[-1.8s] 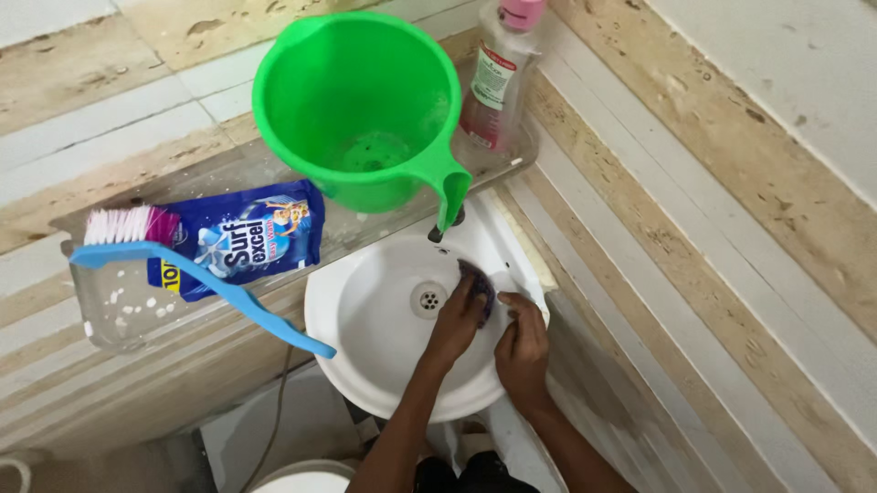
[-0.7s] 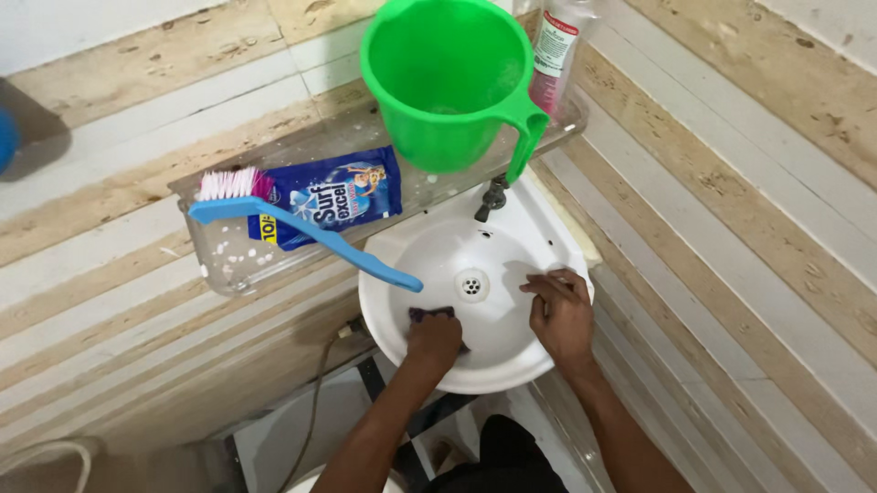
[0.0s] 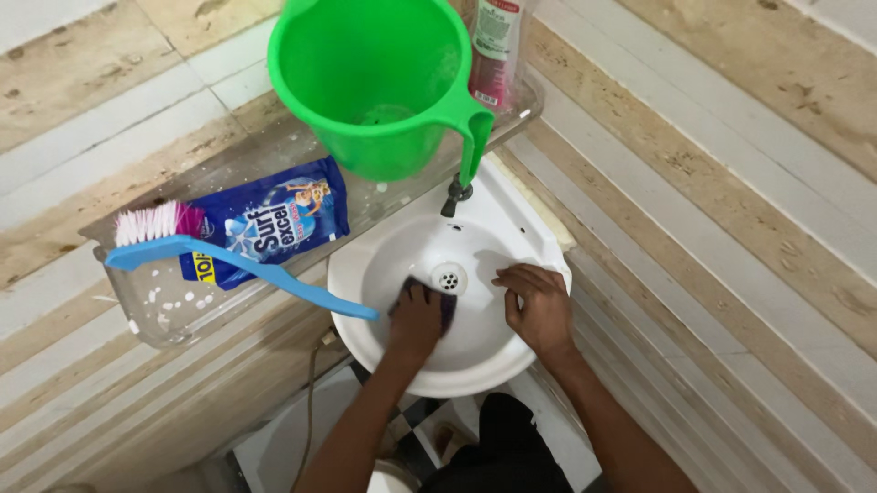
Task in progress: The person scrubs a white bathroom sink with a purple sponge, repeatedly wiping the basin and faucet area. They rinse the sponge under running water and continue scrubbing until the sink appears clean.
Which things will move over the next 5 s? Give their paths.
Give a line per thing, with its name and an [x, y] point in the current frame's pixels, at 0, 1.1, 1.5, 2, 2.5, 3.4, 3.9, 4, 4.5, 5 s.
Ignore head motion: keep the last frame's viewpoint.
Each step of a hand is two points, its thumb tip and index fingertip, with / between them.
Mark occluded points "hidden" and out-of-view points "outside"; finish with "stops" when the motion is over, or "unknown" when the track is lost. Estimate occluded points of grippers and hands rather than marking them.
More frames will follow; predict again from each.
purple scrub sponge: [429, 301] [492, 260] [507, 281] [499, 333] [510, 298] [499, 253] [514, 313] [513, 321] [525, 272] [486, 214]
left hand: [431, 314]/[429, 298] [491, 266]/[485, 253] [505, 279]/[502, 272] [497, 338]/[495, 330] [513, 307]/[510, 291] [505, 246]/[482, 241] [521, 325]/[509, 302] [522, 332]/[512, 310] [531, 298]/[525, 268] [509, 234]/[496, 204]
right hand: [513, 290]/[499, 283] [532, 284]/[523, 253] [537, 275]/[525, 253] [539, 275]/[527, 256] [538, 277]/[526, 253] [542, 266]/[534, 245] [551, 267]/[534, 253] [552, 269]/[536, 254] [561, 270]/[553, 253] [555, 272]/[552, 248]

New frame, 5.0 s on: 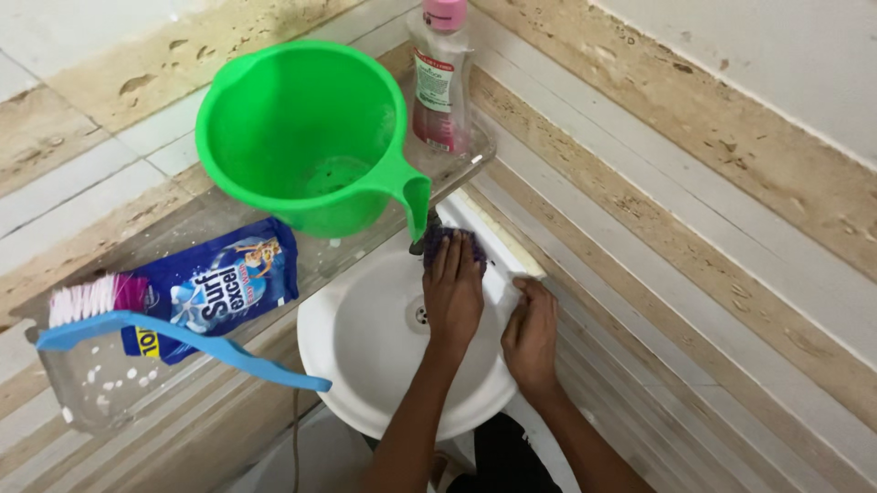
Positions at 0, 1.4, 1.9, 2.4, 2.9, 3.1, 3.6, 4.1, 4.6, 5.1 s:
purple scrub sponge: [454, 248] [477, 250] [495, 303] [501, 308] [504, 333] [486, 349] [431, 402] [383, 401] [320, 350] [355, 295]
left hand: [478, 266]/[464, 237] [499, 277]/[477, 234] [506, 340]/[516, 307] [502, 339]/[507, 296] [512, 376]/[518, 332] [496, 397]/[496, 363] [465, 444]/[459, 394] [439, 426]/[408, 389] [363, 365]/[339, 337] [361, 315]/[355, 293]
right hand: [525, 304]/[520, 280] [522, 296]/[525, 280] [528, 308]/[528, 290] [548, 356]/[556, 326] [540, 357]/[536, 322] [502, 386]/[490, 351] [486, 404]/[468, 373] [455, 383]/[444, 349] [448, 347]/[439, 334] [459, 346]/[454, 331]

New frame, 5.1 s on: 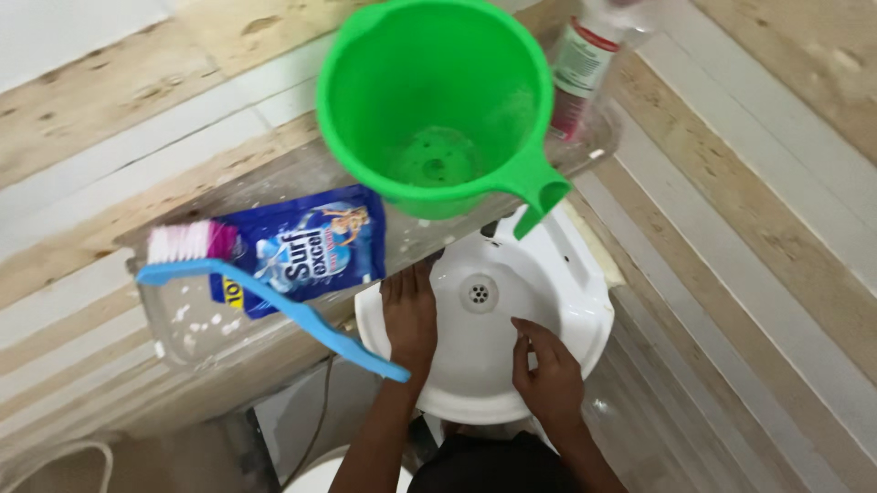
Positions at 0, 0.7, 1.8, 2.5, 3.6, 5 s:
purple scrub sponge: [418, 263] [459, 235] [406, 262] [404, 327] [572, 315] [491, 364]
left hand: [421, 285]/[418, 261] [441, 254]/[445, 223] [410, 279]/[392, 252] [406, 354]/[388, 339] [571, 334]/[575, 304] [493, 376]/[501, 361]
right hand: [519, 338]/[517, 321] [520, 332]/[517, 315] [520, 331]/[522, 315] [520, 329]/[519, 312] [598, 336]/[596, 306] [563, 309]/[554, 285]

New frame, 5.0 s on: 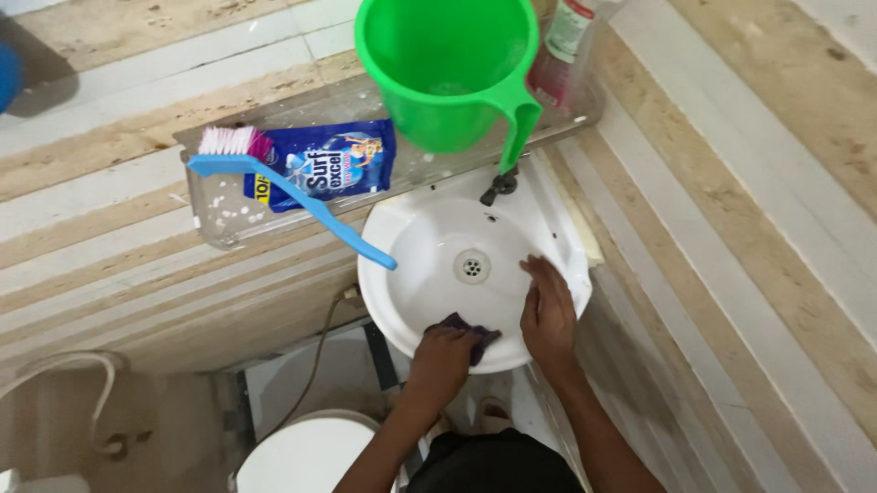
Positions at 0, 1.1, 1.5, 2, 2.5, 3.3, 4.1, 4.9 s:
purple scrub sponge: [466, 337] [414, 311] [432, 292] [510, 303] [520, 270] [464, 225] [521, 293] [387, 261]
left hand: [466, 347]/[475, 336] [421, 330]/[421, 334] [444, 315]/[444, 319] [509, 307]/[517, 292] [529, 287]/[511, 259] [458, 216]/[442, 229] [527, 292]/[516, 286] [402, 291]/[401, 282]
right hand: [536, 286]/[528, 263] [531, 289]/[521, 266] [527, 284]/[522, 270] [538, 287]/[537, 258] [537, 283]/[543, 256] [539, 292]/[531, 256] [538, 279]/[542, 258] [491, 293]/[493, 286]

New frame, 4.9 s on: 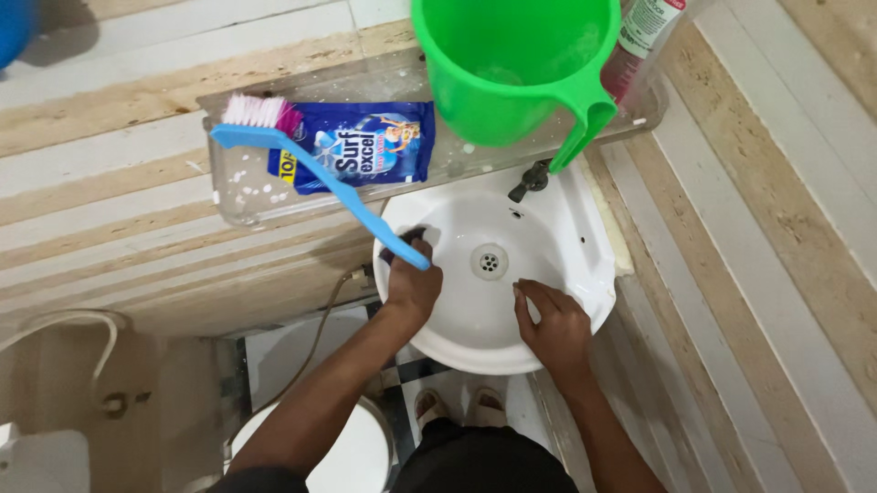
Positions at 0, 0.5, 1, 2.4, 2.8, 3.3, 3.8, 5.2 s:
purple scrub sponge: [408, 245] [455, 237] [469, 296] [496, 213] [442, 218] [442, 215] [525, 213] [538, 324]
left hand: [421, 278]/[421, 268] [451, 261]/[454, 247] [466, 314]/[457, 291] [495, 200]/[476, 213] [427, 213]/[437, 221] [422, 213]/[441, 217] [536, 208]/[523, 229] [534, 338]/[532, 325]
right hand: [519, 293]/[522, 285] [524, 284]/[527, 277] [529, 285]/[532, 279] [559, 291]/[556, 257] [557, 287]/[552, 261] [561, 290]/[557, 258] [567, 284]/[563, 254] [577, 271]/[557, 271]

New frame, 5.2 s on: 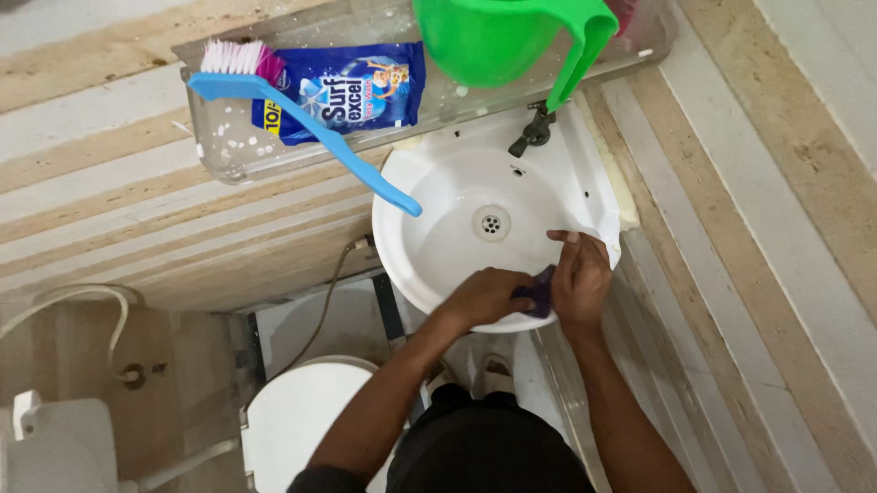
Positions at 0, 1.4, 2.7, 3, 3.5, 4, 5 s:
purple scrub sponge: [537, 292] [452, 278] [502, 292] [449, 280] [545, 284] [559, 238] [525, 197]
left hand: [533, 306]/[531, 294] [446, 278]/[450, 275] [512, 301]/[501, 300] [464, 306]/[451, 289] [550, 288]/[551, 277] [560, 242]/[547, 226] [523, 196]/[511, 198]
right hand: [573, 232]/[553, 235] [552, 233]/[549, 233] [568, 234]/[563, 236] [564, 243]/[565, 238] [586, 243]/[585, 227] [581, 242]/[590, 216] [574, 244]/[575, 217]

